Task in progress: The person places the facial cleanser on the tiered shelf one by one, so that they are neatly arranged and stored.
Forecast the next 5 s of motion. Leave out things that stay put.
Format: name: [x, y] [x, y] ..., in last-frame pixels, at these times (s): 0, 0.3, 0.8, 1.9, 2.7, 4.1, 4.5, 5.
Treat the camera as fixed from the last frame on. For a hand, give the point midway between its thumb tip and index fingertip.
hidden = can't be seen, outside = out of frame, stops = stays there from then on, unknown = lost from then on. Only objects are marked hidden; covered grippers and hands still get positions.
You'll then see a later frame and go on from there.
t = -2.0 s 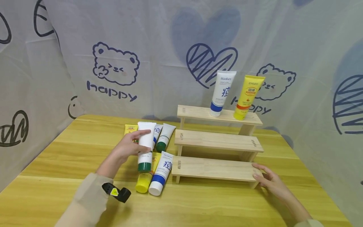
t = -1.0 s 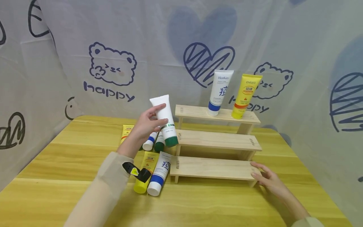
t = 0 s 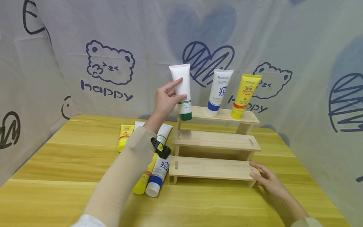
white tube with green cap: [183, 92] [190, 90] [193, 89] [196, 89] stops
left hand: [183, 89] [190, 86] [194, 88] [195, 90] [191, 91] [162, 121] [156, 131] [146, 146]

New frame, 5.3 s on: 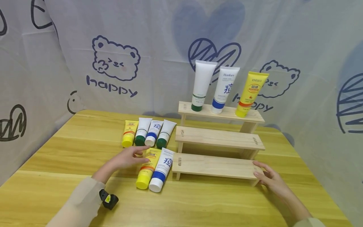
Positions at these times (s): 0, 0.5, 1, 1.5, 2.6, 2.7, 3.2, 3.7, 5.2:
yellow cleanser tube: [148, 168] [148, 168] [149, 168] [149, 168] [150, 156] [152, 153] [164, 138] [185, 134] [239, 122]
left hand: [151, 150] [155, 157] [155, 159] [156, 159] [154, 146] [155, 143] [164, 130] [184, 128] [239, 121]

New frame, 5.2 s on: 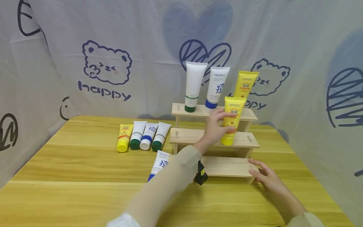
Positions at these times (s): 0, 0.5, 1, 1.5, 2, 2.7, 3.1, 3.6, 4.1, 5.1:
yellow cleanser tube: [231, 121] [236, 122] [238, 124] [242, 122] [245, 122] stops
left hand: [232, 120] [231, 124] [231, 130] [231, 131] [229, 131] [221, 134] [210, 140] [187, 140] [169, 141] [161, 160]

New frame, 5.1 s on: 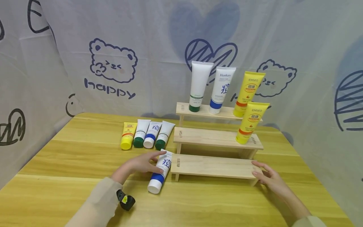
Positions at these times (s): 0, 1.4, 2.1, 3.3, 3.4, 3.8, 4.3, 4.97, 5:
white tube with blue band: [161, 172] [160, 171] [159, 171] [158, 152] [160, 150] [168, 145] [183, 139] [204, 125] [205, 125]
left hand: [165, 159] [167, 163] [165, 160] [162, 145] [164, 144] [172, 138] [186, 131] [206, 121] [207, 121]

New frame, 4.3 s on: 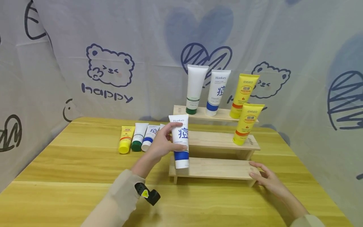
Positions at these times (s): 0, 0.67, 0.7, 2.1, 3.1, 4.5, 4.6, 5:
white tube with blue band: [180, 141] [200, 127] [201, 126] [219, 120] stops
left hand: [183, 134] [203, 123] [204, 122] [218, 120] [209, 122] [172, 128] [169, 129] [155, 128]

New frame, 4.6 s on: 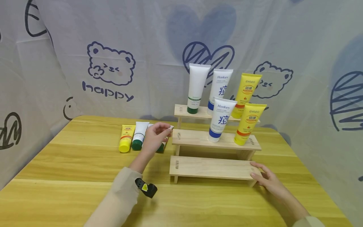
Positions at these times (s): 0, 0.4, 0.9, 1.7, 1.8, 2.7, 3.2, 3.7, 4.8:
yellow cleanser tube: [126, 138] [126, 138] [126, 138] [127, 138] [127, 138] [125, 139] [123, 138] [123, 129] [152, 119]
left hand: [170, 128] [156, 127] [139, 127] [129, 129] [129, 130] [130, 135] [129, 136] [128, 129] [156, 119]

